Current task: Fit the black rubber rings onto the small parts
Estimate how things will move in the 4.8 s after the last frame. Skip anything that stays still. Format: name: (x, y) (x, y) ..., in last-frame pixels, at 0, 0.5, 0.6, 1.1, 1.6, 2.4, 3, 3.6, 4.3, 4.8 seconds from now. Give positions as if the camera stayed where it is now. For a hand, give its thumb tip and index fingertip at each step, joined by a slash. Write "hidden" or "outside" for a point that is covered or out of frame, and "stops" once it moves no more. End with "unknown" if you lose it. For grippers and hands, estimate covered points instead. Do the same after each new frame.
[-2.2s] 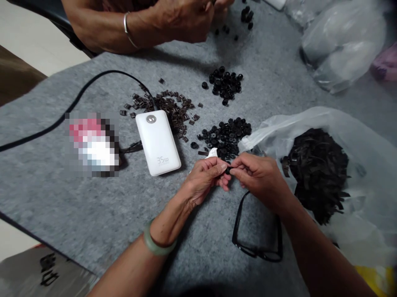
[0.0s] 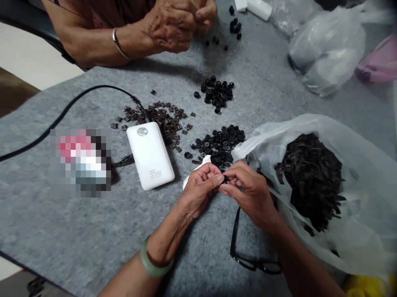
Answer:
left hand: (228, 175)/(220, 178) (223, 173)/(216, 175) (222, 172)/(215, 175) (225, 178)/(219, 172) (226, 177)/(221, 173) (229, 178)/(224, 176) (228, 176)/(229, 173) (232, 180)/(224, 175) stops
right hand: (222, 183)/(223, 182) (217, 180)/(220, 182) (216, 179)/(219, 181) (224, 178)/(221, 179) (228, 176)/(221, 177) (227, 179)/(223, 178) (226, 181)/(224, 181) (229, 181)/(226, 184) (229, 182)/(227, 186) (226, 183)/(227, 190)

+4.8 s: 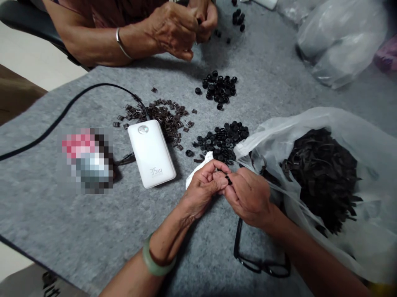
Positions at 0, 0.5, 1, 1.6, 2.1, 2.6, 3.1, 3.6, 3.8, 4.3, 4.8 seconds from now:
small round black part: (228, 179) (226, 173) (227, 173) (227, 173) (225, 172) (216, 169) (209, 165) (206, 164) (200, 160) (188, 158) (180, 166)
crumpled white tissue: (200, 166) (200, 166) (200, 166) (200, 166) (200, 166) (200, 166) (200, 166) (200, 166) (201, 170) (204, 177) (206, 158)
left hand: (232, 180)/(228, 173) (225, 168)/(225, 169) (231, 176)/(230, 170) (227, 177)/(229, 169) (225, 172)/(222, 171) (215, 165)/(215, 165) (206, 159)/(211, 160) (205, 162)/(209, 159) (200, 161)/(203, 152) (188, 160)/(193, 151) (176, 167)/(185, 161)
right hand: (229, 182)/(230, 189) (228, 176)/(225, 178) (231, 175)/(221, 175) (227, 176)/(223, 172) (228, 175)/(223, 168) (219, 168)/(219, 169) (215, 163)/(215, 166) (220, 175)/(219, 176) (216, 194)/(213, 195) (210, 194)/(207, 195) (190, 191)/(188, 189)

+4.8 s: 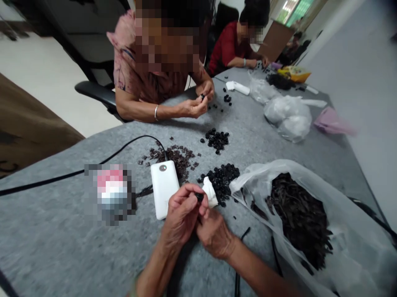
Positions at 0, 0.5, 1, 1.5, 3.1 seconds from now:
small round black part: (200, 197) hidden hidden hidden (212, 213)
crumpled white tissue: (210, 192) (232, 169) stops
left hand: (198, 197)/(201, 194) (209, 211)/(218, 215) (209, 215)/(217, 213) (210, 211)/(215, 212) (183, 189)/(162, 171)
right hand: (195, 222)/(193, 222) (225, 183)/(220, 180) (221, 189)/(218, 190) (219, 196)/(213, 198) (218, 196)/(214, 196)

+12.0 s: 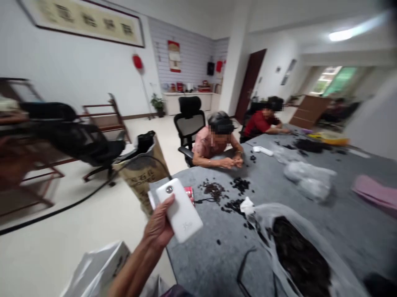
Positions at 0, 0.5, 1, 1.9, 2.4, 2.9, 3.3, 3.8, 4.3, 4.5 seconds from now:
white power bank: (180, 210) (169, 220) (166, 221) (178, 229) (181, 231) (179, 229) (177, 230) (176, 233) (180, 234) (182, 229)
left hand: (175, 197)/(178, 191) (169, 207)/(168, 205) (164, 211)/(165, 207) (182, 217)/(182, 212) (185, 219)/(184, 216) (181, 220)/(178, 218) (181, 221)/(177, 221) (175, 224)/(172, 225) (180, 226)/(177, 222) (181, 225)/(179, 219)

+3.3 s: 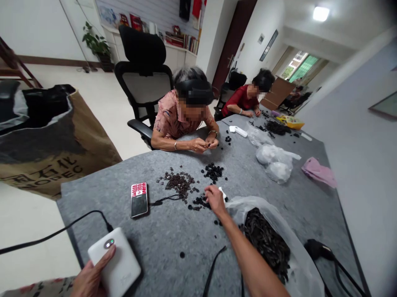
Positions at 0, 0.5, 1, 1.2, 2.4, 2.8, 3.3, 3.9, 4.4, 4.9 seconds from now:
white power bank: (115, 263) (117, 260) (123, 260) (129, 251) (135, 248) stops
small round black part: (182, 255) (182, 255) (182, 255) (182, 255) (195, 252) (201, 231) (197, 220) (193, 209) (195, 214) (195, 218)
left hand: (121, 248)/(115, 247) (115, 247)/(111, 246) (124, 248)/(120, 240) (125, 247)/(124, 237) (198, 253)/(196, 251) (205, 235)/(198, 232) (193, 227)/(193, 228) (195, 209)/(195, 209) (197, 216)/(195, 214) (196, 220)/(194, 220)
right hand: (204, 189)/(204, 191) (202, 155)/(205, 152) (204, 152)/(204, 152) (207, 155)/(209, 163) (213, 223)/(211, 222) (209, 218)/(207, 219) (213, 211)/(213, 211) (218, 205)/(219, 205) (218, 205)/(219, 205) (208, 212)/(209, 212)

